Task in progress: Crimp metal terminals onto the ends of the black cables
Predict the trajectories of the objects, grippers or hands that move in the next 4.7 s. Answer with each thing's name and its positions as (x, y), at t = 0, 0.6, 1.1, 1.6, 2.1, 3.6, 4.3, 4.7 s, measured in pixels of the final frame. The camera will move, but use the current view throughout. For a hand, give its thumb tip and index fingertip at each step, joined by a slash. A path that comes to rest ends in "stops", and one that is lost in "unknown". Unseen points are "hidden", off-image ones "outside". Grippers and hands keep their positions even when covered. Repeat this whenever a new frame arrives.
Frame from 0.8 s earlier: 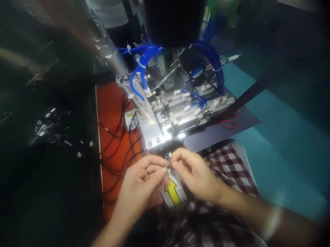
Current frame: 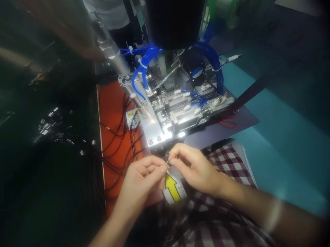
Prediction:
right hand: (174, 160)/(172, 164) (173, 167)/(170, 168) (174, 168)/(175, 172) (173, 166)/(173, 167) (171, 165)/(170, 168) (171, 167)/(173, 174) (176, 166)/(176, 172) (173, 167)/(176, 173)

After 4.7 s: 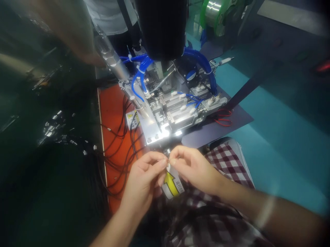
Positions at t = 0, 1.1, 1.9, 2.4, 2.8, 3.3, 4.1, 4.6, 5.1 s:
black cable with exposed wire ends: (168, 160) (166, 153) (166, 152) (166, 152) (166, 153) (164, 151) (166, 152) (170, 165) (168, 170)
left hand: (167, 159)/(165, 164) (156, 160)/(163, 155) (154, 161)/(163, 155) (155, 161)/(162, 154) (156, 161)/(163, 154) (156, 162)/(168, 154) (157, 161)/(165, 152) (169, 169)/(171, 170) (167, 166)/(166, 172)
right hand: (170, 162)/(173, 167) (173, 152)/(176, 154) (174, 152)/(175, 154) (175, 151)/(175, 152) (175, 150)/(175, 153) (172, 146)/(172, 150) (172, 151)/(171, 151) (173, 160)/(172, 164) (173, 170)/(175, 179)

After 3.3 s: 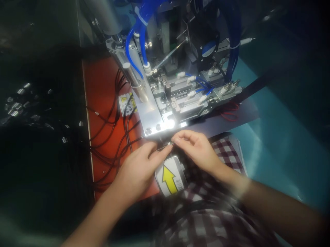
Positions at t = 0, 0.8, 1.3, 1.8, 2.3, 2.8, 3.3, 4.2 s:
black cable with exposed wire ends: (164, 145) (166, 146) (173, 163) (170, 171) (171, 168) (173, 172) (173, 172) (169, 167)
left hand: (154, 157)/(169, 148) (155, 156)/(166, 147) (172, 169)/(173, 170) (171, 167)/(168, 173) (174, 172)/(169, 178) (175, 178)/(171, 182) (174, 176)/(167, 181) (169, 167)/(165, 175)
right hand: (175, 140)/(173, 144) (174, 145)/(172, 145) (177, 158)/(175, 163) (177, 171)/(179, 183) (179, 166)/(174, 170) (180, 168)/(174, 175) (173, 170)/(176, 173) (173, 169)/(173, 170)

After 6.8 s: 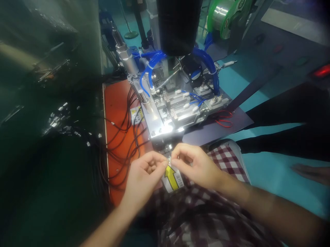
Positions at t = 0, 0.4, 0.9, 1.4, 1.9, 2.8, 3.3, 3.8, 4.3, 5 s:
black cable with exposed wire ends: (169, 162) (168, 162) (168, 160) (168, 160) (167, 159) (169, 159) (168, 160) (166, 159) (169, 153) (170, 149)
left hand: (168, 162)/(166, 167) (169, 162)/(166, 168) (167, 159)/(164, 166) (168, 160)/(166, 166) (168, 160)/(165, 167) (169, 160)/(167, 167) (169, 160)/(166, 167) (166, 158)/(165, 164) (169, 154)/(167, 160) (170, 149)/(168, 155)
right hand: (172, 162)/(174, 165) (170, 161)/(171, 163) (170, 158)/(173, 163) (172, 156)/(173, 161) (167, 157)/(170, 161) (174, 154)/(176, 158) (170, 159)/(173, 163) (169, 154)/(168, 157) (170, 148)/(171, 153) (173, 147)/(172, 150)

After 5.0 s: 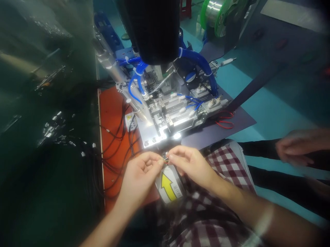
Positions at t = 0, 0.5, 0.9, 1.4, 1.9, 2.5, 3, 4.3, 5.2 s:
left hand: (165, 160)/(163, 166) (169, 158)/(167, 163) (169, 157)/(167, 161) (168, 158)/(167, 162) (169, 157)/(167, 162) (167, 157)/(166, 162) (168, 159)/(167, 161) (168, 159)/(167, 161) (159, 163)/(165, 159)
right hand: (168, 157)/(167, 160) (167, 154)/(169, 158) (168, 157)/(170, 161) (169, 156)/(170, 159) (168, 155)/(169, 160) (170, 152)/(169, 158) (168, 155)/(170, 159) (167, 157)/(168, 158) (172, 150)/(173, 156)

